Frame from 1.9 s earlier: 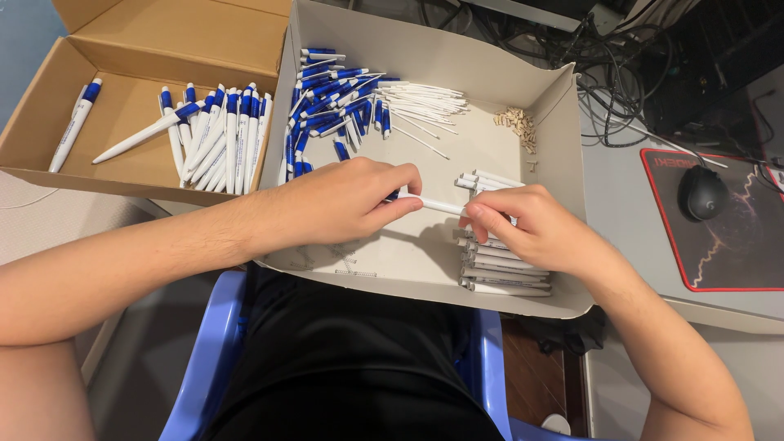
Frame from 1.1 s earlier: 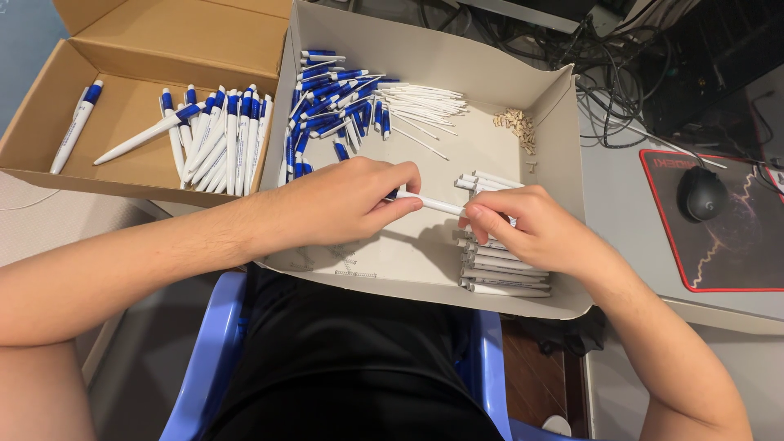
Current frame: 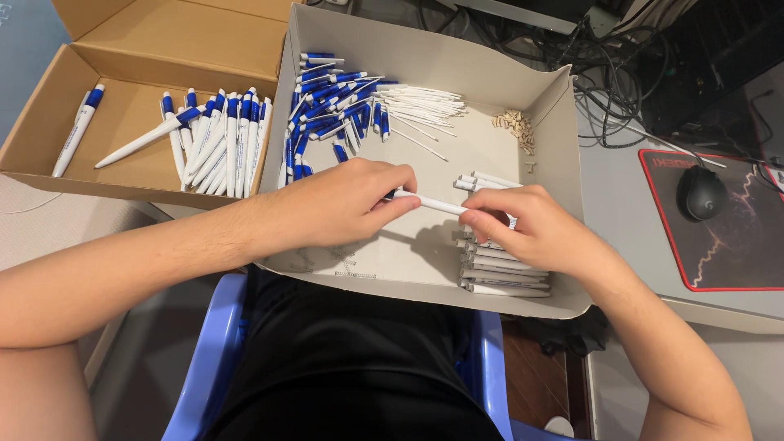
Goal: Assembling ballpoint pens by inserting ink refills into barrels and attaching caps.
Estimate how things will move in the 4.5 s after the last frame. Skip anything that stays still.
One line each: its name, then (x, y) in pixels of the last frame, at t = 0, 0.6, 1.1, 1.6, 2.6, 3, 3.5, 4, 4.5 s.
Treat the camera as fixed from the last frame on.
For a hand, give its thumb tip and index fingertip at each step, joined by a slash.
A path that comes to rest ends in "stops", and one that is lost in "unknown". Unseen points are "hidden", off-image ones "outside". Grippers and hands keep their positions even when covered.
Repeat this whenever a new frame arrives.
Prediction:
white pen with blue cap: (435, 205) (436, 204) (437, 204) (434, 205) (404, 107) (244, 79) (244, 137) stops
left hand: (410, 197)/(406, 204) (413, 189)/(403, 207) (411, 189)/(406, 205) (411, 192)/(401, 207) (390, 107)/(377, 88) (237, 0)/(207, 48) (254, 103)/(239, 82) (325, 50)/(325, 55) (397, 129)/(393, 135)
right hand: (470, 212)/(463, 226) (467, 213)/(462, 231) (466, 216)/(459, 226) (465, 222)/(454, 223) (463, 234)/(450, 231) (462, 233)/(453, 231) (464, 235)/(456, 241) stops

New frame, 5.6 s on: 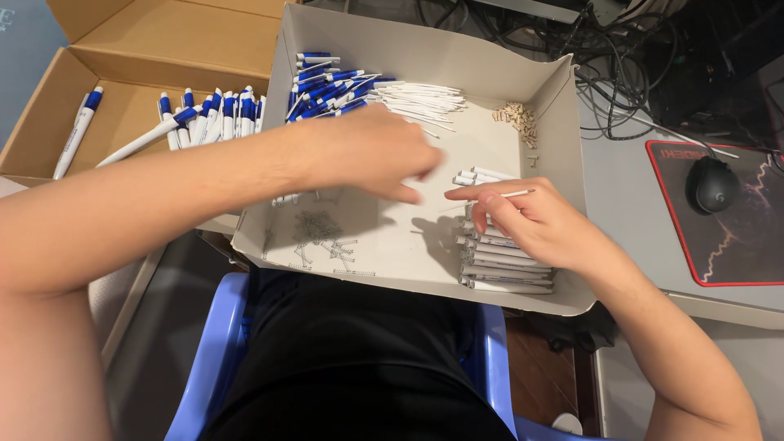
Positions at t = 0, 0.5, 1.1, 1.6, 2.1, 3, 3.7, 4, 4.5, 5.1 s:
thin white ink refill: (500, 197) (481, 206) (472, 204) (462, 210) (463, 213) (465, 212) stops
small metal spring: hidden hidden (414, 176) (438, 185) (439, 192) (447, 194) (440, 183) (444, 192) (456, 199) (457, 196)
left hand: (415, 196)/(411, 182) (340, 197)/(334, 181) (399, 182)/(399, 174) (426, 175)/(428, 179) (428, 182)/(430, 188) (438, 190)/(442, 195) (428, 175)/(432, 182) (433, 186)/(437, 193) (456, 207)/(460, 212) (457, 211)/(469, 212)
right hand: (487, 191)/(460, 220) (474, 196)/(505, 239) (464, 209)/(482, 242) (464, 216)/(471, 240) (461, 215)/(479, 245) (461, 214)/(488, 245) (459, 211)/(489, 243) (458, 214)/(488, 244) (460, 215)/(492, 242) (461, 222)/(463, 227)

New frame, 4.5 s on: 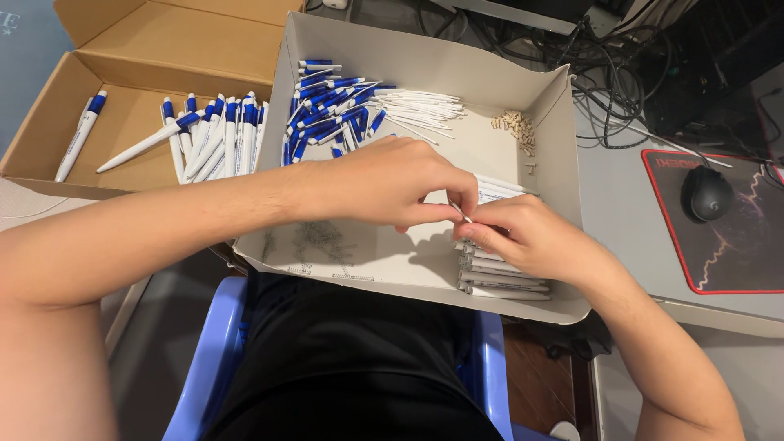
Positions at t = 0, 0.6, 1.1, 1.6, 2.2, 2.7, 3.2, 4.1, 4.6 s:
thin white ink refill: (467, 218) (464, 214) (430, 179) (420, 200) (406, 198) (425, 185) (438, 191) hidden hidden
small metal spring: (456, 207) (457, 204) hidden hidden (431, 181) (443, 192) (455, 198) hidden hidden
white pen barrel: hidden hidden hidden hidden hidden (501, 239) (500, 213) (459, 186) (435, 204)
left hand: (455, 215)/(459, 220) (456, 219)/(468, 220) (418, 188)/(429, 187) (413, 203)/(418, 204) (416, 191)/(416, 199) (424, 184)/(419, 192) (428, 186)/(426, 192) (419, 139)/(461, 98) (300, 176)/(320, 173)
right hand: (459, 222)/(491, 249) (460, 229)/(462, 234) (492, 198)/(478, 195) (494, 236)/(492, 237) (491, 242)/(491, 240) (490, 241)/(492, 240) (485, 214)/(479, 204) (454, 183)/(451, 168) (450, 201)/(440, 188)

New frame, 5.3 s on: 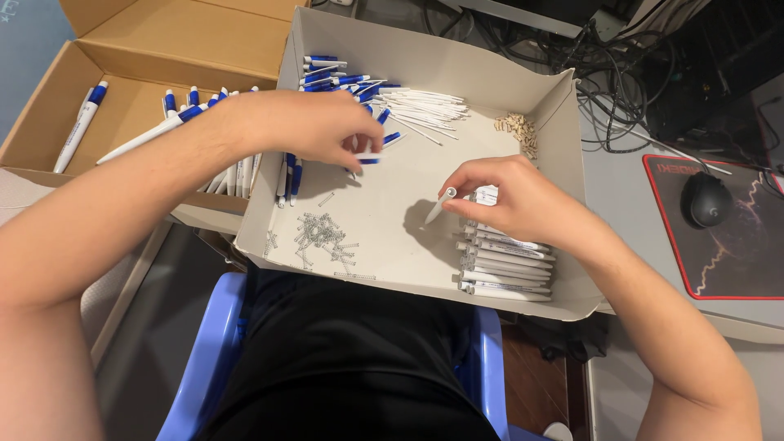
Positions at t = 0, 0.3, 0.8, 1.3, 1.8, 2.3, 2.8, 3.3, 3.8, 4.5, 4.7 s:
blue pen cap with white clip: (366, 159) (428, 192) (444, 212) (436, 219) (427, 218) (429, 221) (428, 219) (428, 218) (429, 218) (431, 208) (432, 188)
small beige click piece: hidden hidden hidden hidden hidden hidden (494, 128) (454, 185) (446, 192) hidden hidden
left hand: (355, 168)/(368, 157) (424, 202)/(436, 197) (438, 221)/(449, 220) (427, 225)/(438, 226) (419, 224)/(433, 223) (421, 226)/(437, 225) (420, 228)/(435, 226) (419, 227)/(435, 224) (420, 229)/(434, 225) (421, 221)/(430, 214) (424, 199)/(436, 197)
right hand: (452, 203)/(445, 198) (453, 201)/(447, 195) (445, 214)/(450, 210) (472, 185)/(462, 173) (528, 155)/(535, 152) (535, 164)/(540, 159) (507, 145)/(500, 136) (465, 184)/(455, 181) (455, 192)/(445, 190) (452, 194)/(441, 186) (452, 191)/(443, 177)

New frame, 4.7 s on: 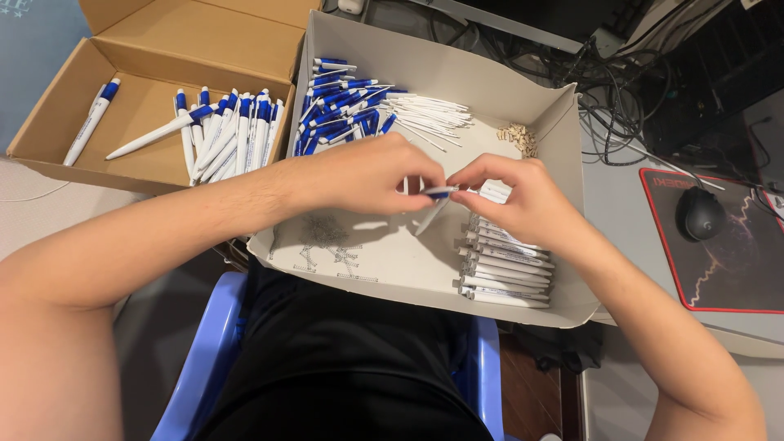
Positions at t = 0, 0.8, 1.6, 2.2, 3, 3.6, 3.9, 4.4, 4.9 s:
white pen barrel: (432, 214) (475, 186) (479, 196) (478, 202) (471, 206) (466, 195) (454, 205) stops
blue pen cap with white clip: (439, 192) (443, 166) (438, 188) (430, 192) (429, 192) (416, 186) (406, 196) (413, 197) (406, 198)
left hand: (429, 204)/(440, 202) (440, 179)/(443, 172) (435, 195)/(439, 191) (437, 203)/(429, 200) (434, 199)/(430, 200) (414, 187)/(412, 194) (415, 205)/(412, 198) (415, 196)/(417, 199) (417, 206)/(414, 202)
right hand: (456, 196)/(448, 183) (473, 182)/(454, 168) (460, 200)/(448, 165) (453, 204)/(465, 195) (458, 215)/(455, 196) (494, 206)/(483, 194) (488, 215)/(474, 210) (486, 213)/(473, 221) (488, 211)/(483, 238)

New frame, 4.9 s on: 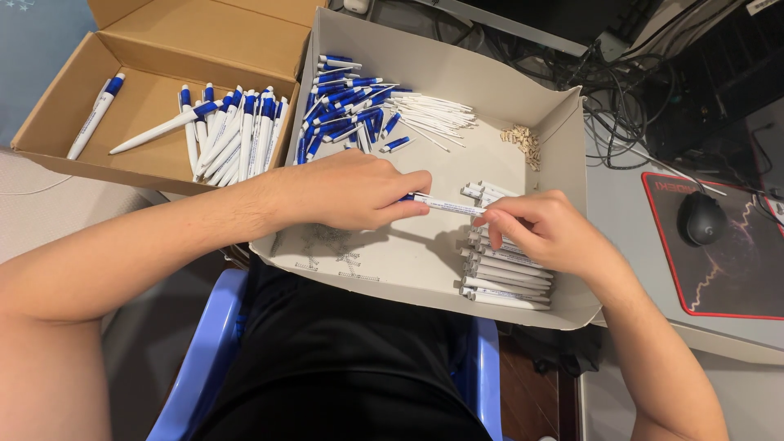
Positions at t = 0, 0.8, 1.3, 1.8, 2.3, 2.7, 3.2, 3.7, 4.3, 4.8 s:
right hand: (491, 211)/(486, 239) (489, 214)/(478, 228) (485, 224)/(474, 215) (489, 214)/(487, 242) (483, 222)/(471, 228) (484, 213)/(490, 249) (482, 222)/(470, 231) (480, 228)/(471, 228) (481, 217)/(489, 252) (482, 224)/(470, 231)

